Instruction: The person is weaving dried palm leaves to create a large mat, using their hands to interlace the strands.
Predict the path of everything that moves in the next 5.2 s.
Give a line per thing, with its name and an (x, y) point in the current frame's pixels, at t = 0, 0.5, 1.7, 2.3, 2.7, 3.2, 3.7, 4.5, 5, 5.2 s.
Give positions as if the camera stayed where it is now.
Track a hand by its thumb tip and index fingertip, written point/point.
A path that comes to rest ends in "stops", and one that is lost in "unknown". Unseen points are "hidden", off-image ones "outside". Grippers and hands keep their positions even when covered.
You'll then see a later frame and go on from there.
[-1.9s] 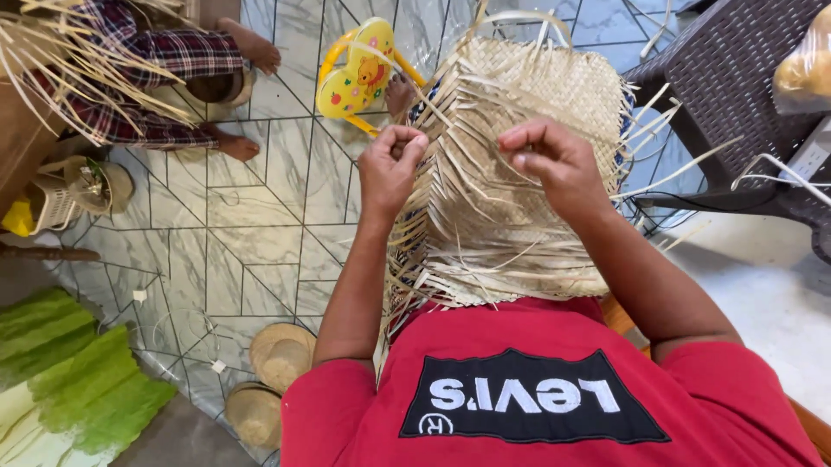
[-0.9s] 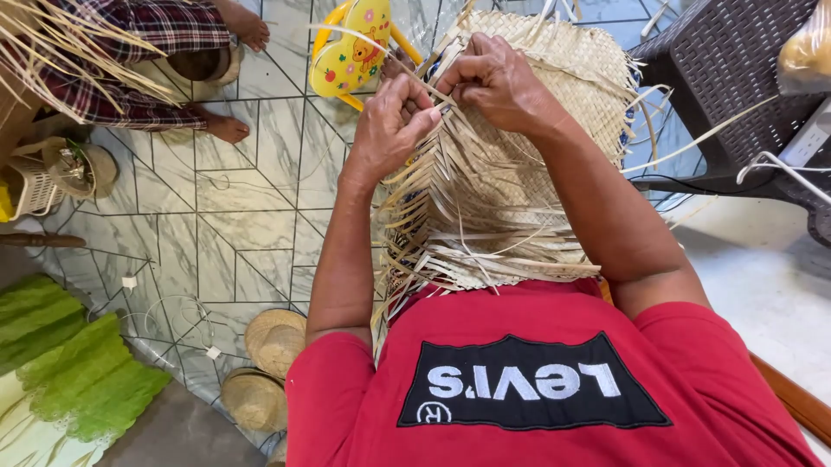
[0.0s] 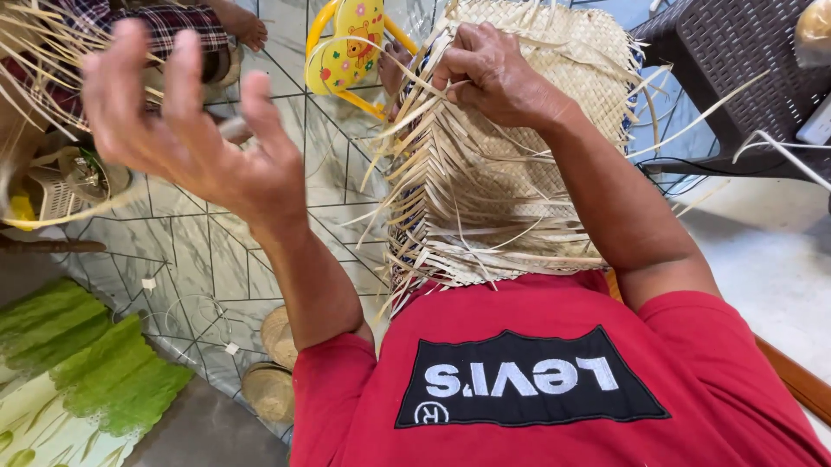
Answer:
left hand: (252, 76)/(227, 64) (448, 117)/(432, 100) (347, 226)/(338, 239) (393, 153)/(394, 159) (436, 102)/(428, 106) (429, 107)/(415, 114) (428, 105)/(429, 104) (441, 108)/(443, 100) (426, 107)/(431, 101) (424, 111)/(431, 107)
right hand: (450, 90)/(446, 88) (451, 93)/(443, 88) (453, 96)/(443, 100) (460, 89)/(449, 92) (475, 83)/(466, 75) (454, 87)/(455, 89) (444, 68)/(442, 73) (507, 258)/(499, 239) (434, 187)/(446, 186) (429, 159)/(463, 145)

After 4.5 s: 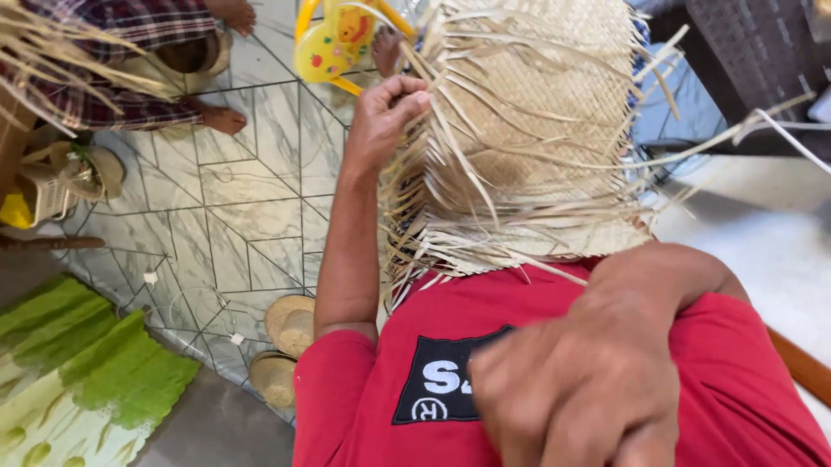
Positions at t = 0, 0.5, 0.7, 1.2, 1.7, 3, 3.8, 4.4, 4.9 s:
woven palm leaf mat: (519, 135) (505, 125) (499, 127) (494, 123) (492, 124) (498, 119) (492, 120) (493, 123) (496, 125)
left hand: (425, 100)/(427, 92) (410, 100)/(415, 93) (408, 104)/(415, 99) (411, 101)/(416, 95) (413, 108)/(419, 105) (410, 94)/(413, 96) (413, 99)/(419, 99) (418, 93)/(420, 97) (413, 91)/(416, 93)
right hand: (493, 261)/(485, 241) (419, 186)/(431, 184) (415, 155)/(450, 139) (458, 140)/(459, 135) (431, 125)/(464, 119) (511, 159)/(510, 99) (399, 71)/(406, 68) (443, 99)/(458, 100) (432, 93)/(455, 104)

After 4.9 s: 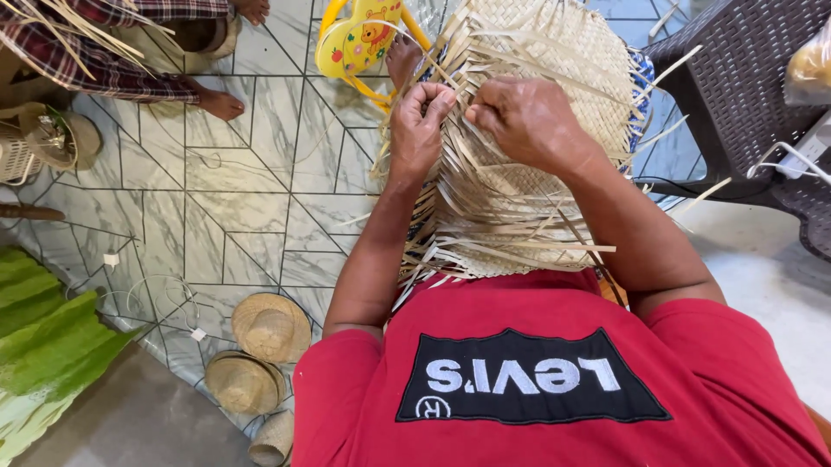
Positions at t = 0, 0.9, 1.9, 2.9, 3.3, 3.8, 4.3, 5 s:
left hand: (448, 97)/(450, 99) (455, 96)/(449, 98) (458, 86)/(455, 94) (449, 90)/(445, 98) (452, 85)/(450, 92) (463, 94)/(450, 93) (460, 78)/(453, 87) (456, 86)/(448, 84)
right hand: (468, 101)/(486, 115) (461, 71)/(457, 63) (477, 102)/(482, 103) (481, 105)/(489, 103) (471, 85)/(478, 101) (430, 40)/(440, 53) (487, 84)/(493, 84) (487, 98)/(493, 89)

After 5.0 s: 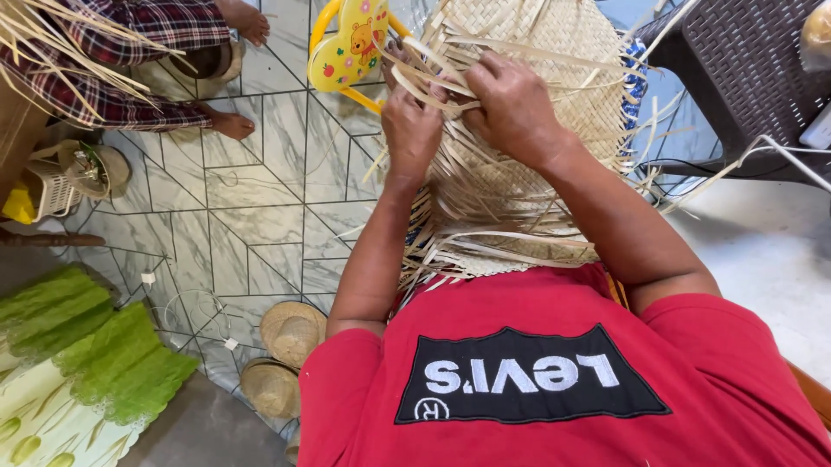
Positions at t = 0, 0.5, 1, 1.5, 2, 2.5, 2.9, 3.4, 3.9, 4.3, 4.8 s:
woven palm leaf mat: (514, 137) (516, 134) (500, 140) (498, 138) (496, 132) (492, 131) (494, 133) (500, 131) (496, 132) (497, 130) (503, 128)
left hand: (440, 88)/(432, 86) (440, 84)/(426, 81) (393, 24)/(395, 44) (223, 15)/(250, 23) (420, 109)/(414, 107) (421, 109)/(417, 113) (416, 97)/(406, 99) (276, 87)/(236, 64) (434, 103)/(443, 88) (445, 79)/(437, 74) (274, 216)/(268, 221)
right hand: (472, 97)/(476, 88) (444, 176)/(452, 157) (449, 125)/(462, 89) (448, 126)/(460, 89) (446, 124)/(455, 84) (456, 72)/(440, 74) (455, 68)/(437, 72) (458, 70)/(451, 76) (470, 63)/(456, 69) (459, 76)/(454, 74) (462, 64)/(449, 67)

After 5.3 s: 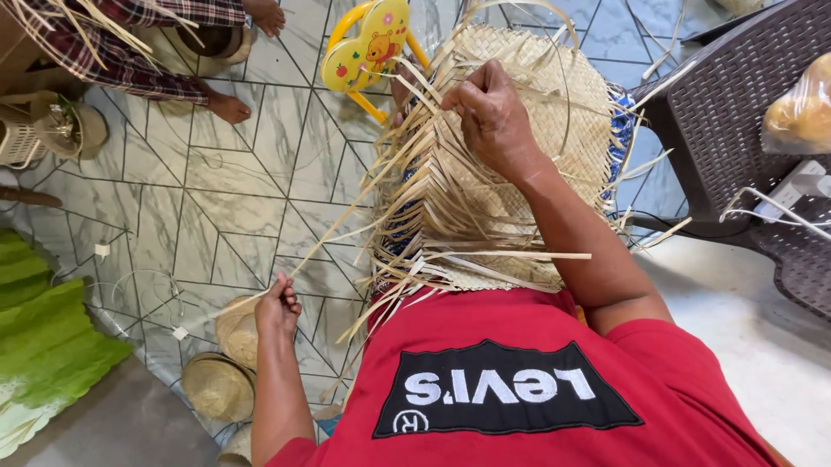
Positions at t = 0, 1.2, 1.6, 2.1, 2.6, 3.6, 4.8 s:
left hand: (277, 274)/(286, 278) (439, 118)/(439, 115) (438, 117)/(443, 110) (440, 116)/(444, 111) (447, 113)/(445, 108) (451, 121)/(452, 117) (441, 116)/(436, 116)
right hand: (463, 100)/(446, 108) (450, 90)/(458, 93) (425, 93)/(438, 88) (458, 135)/(466, 127) (499, 84)/(502, 83) (466, 124)/(469, 129) (442, 92)/(442, 84)

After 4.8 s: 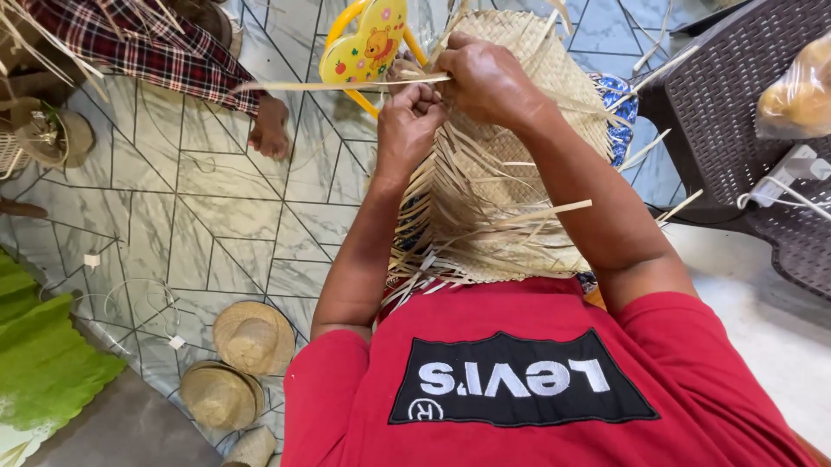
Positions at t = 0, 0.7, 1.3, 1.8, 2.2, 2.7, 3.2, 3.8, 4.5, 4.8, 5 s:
left hand: (445, 109)/(440, 109) (443, 105)/(444, 103) (446, 100)/(448, 101) (449, 93)/(442, 103) (448, 92)/(440, 103) (458, 106)/(446, 100) (453, 103)/(445, 109) (455, 97)/(438, 113) (464, 99)/(444, 94) (461, 103)/(443, 107) (458, 71)/(439, 78)
right hand: (446, 85)/(445, 76) (478, 119)/(483, 114) (482, 102)/(495, 103) (468, 102)/(477, 111) (471, 101)/(471, 105) (467, 86)/(481, 84) (483, 93)/(485, 83) (477, 126)/(501, 122) (486, 175)/(491, 159) (451, 152)/(469, 106) (447, 153)/(468, 106)

